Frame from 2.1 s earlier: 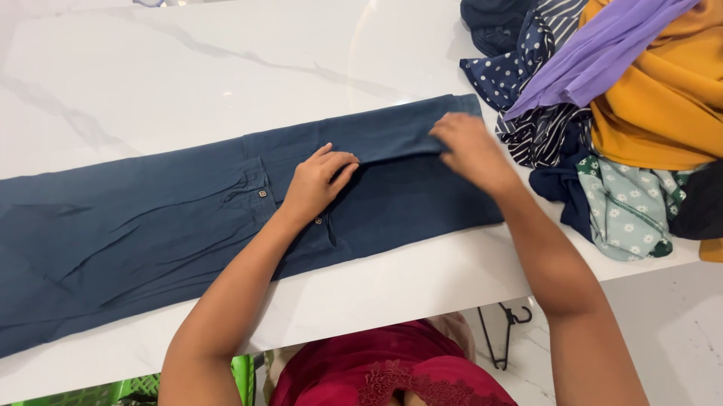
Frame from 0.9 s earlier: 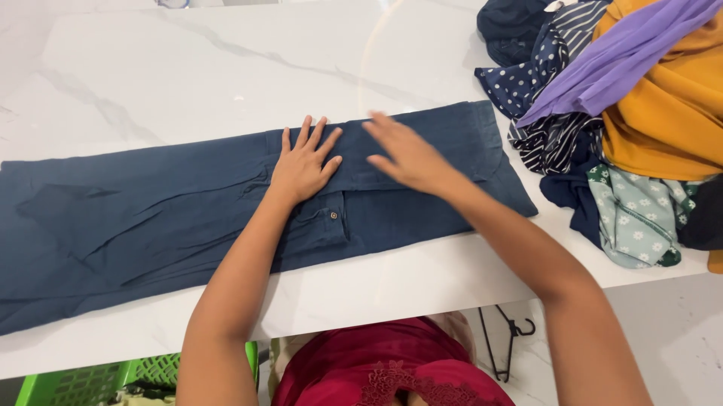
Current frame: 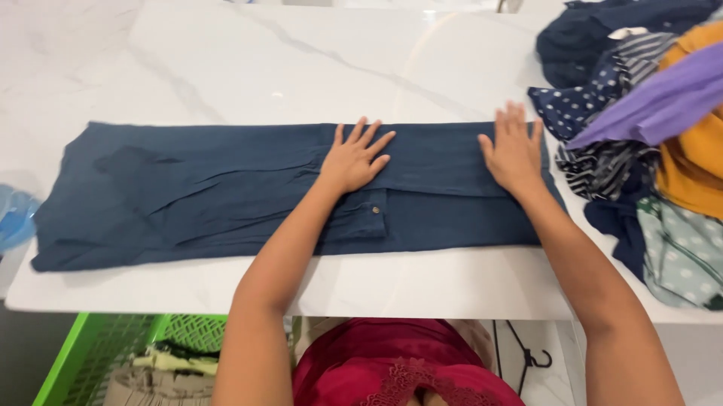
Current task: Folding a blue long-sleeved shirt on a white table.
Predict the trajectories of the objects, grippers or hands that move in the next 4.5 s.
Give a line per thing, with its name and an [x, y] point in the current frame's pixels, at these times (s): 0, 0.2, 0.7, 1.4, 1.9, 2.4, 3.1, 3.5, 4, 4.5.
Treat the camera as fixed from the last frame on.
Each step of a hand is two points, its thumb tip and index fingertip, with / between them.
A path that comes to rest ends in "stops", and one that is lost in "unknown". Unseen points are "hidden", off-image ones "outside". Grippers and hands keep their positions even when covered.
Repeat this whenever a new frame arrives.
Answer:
blue long-sleeved shirt: [294, 189] [309, 189] [299, 192] [297, 191] [301, 191] [304, 190] [355, 182] [306, 190] [312, 194] [305, 190]
left hand: [388, 157]/[394, 135] [389, 158]/[394, 134] [389, 158]/[392, 133] [388, 158]/[391, 133] [388, 157]/[392, 132] [398, 190]/[395, 155] [423, 128]/[439, 120] [343, 141]/[350, 152] [327, 180]/[326, 170] [321, 171]/[321, 160]
right hand: [476, 137]/[493, 113] [406, 156]/[408, 128] [434, 153]/[440, 129] [526, 162]/[555, 174] [520, 172]/[536, 167] [547, 154]/[544, 137] [550, 72]/[548, 45] [358, 137]/[356, 111] [457, 138]/[451, 125] [418, 177]/[421, 149]

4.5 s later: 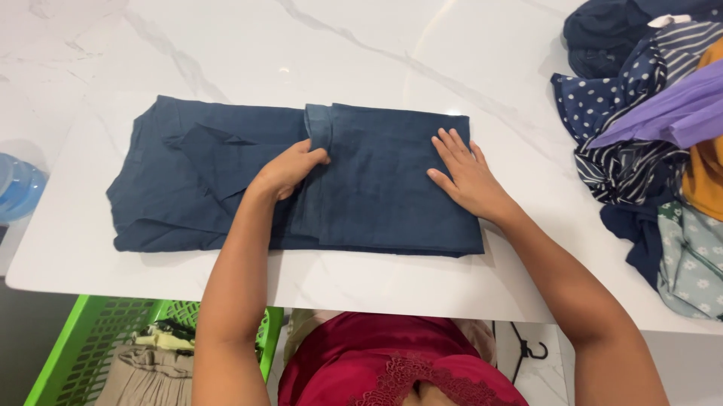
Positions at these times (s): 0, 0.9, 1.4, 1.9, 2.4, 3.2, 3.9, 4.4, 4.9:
blue long-sleeved shirt: [311, 180] [310, 171] [309, 174] [298, 178] [300, 180] [296, 175] [293, 177] [300, 177] [294, 174]
left hand: [327, 161]/[328, 149] [341, 137]/[336, 124] [335, 138]/[329, 125] [318, 160]/[314, 134] [297, 170]/[286, 142] [433, 250]/[451, 225] [450, 223]/[471, 207] [482, 230]/[483, 188] [485, 255]/[489, 208]
right hand: [428, 172]/[433, 142] [367, 295]/[342, 269] [378, 246]/[384, 216] [409, 247]/[388, 225] [420, 247]/[407, 223] [438, 109]/[437, 104] [457, 101]/[456, 98] [454, 147]/[432, 138] [439, 136]/[426, 119]

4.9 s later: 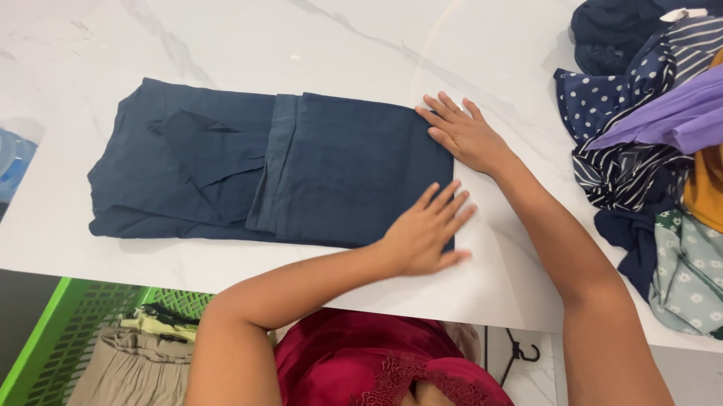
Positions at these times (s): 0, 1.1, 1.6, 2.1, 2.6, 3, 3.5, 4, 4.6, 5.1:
blue long-sleeved shirt: [277, 166] [319, 129] [322, 127] [321, 129] [318, 128] [320, 129] [323, 133] [327, 136] [321, 129] [321, 130]
left hand: [469, 258]/[476, 209] [441, 128]/[435, 96] [338, 129]/[336, 99] [337, 131]/[334, 101] [413, 99]/[417, 72] [412, 98]/[411, 75] [368, 90]/[363, 68] [344, 70]/[339, 54] [317, 138]/[324, 126] [181, 97]/[186, 89]
right hand: [429, 132]/[417, 114] [439, 114]/[439, 94] [438, 115]/[439, 94] [412, 147]/[414, 120] [436, 89]/[440, 66] [435, 99]/[443, 80] [443, 95]/[456, 70] [471, 93]/[484, 88] [460, 111]/[464, 102] [484, 101]/[486, 94]

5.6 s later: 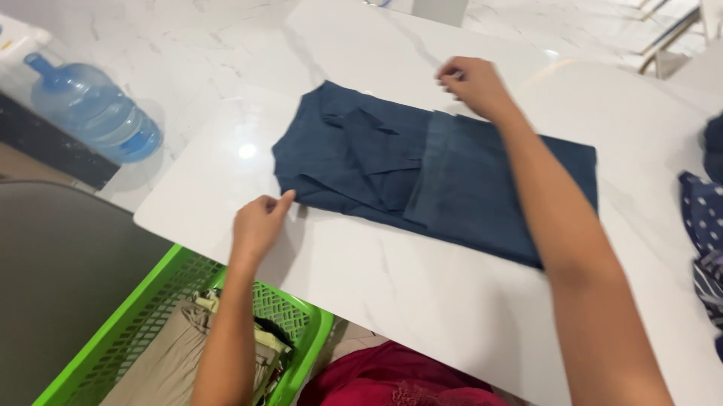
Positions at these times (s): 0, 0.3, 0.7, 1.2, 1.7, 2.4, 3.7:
blue long-sleeved shirt: [435, 169] [438, 177] [436, 176] [478, 170] [495, 191] [501, 185] [511, 198]
left hand: [292, 191]/[283, 212] [292, 190]/[283, 203] [293, 183]/[284, 194] [462, 191]/[444, 185] [473, 180]/[484, 155] [464, 217]/[497, 204] [475, 123]/[476, 103]
right hand: [445, 81]/[439, 81] [337, 84]/[332, 67] [337, 85]/[345, 78] [486, 53]/[480, 47] [555, 122]/[560, 122] [530, 131]/[533, 127] [626, 258]/[625, 255]

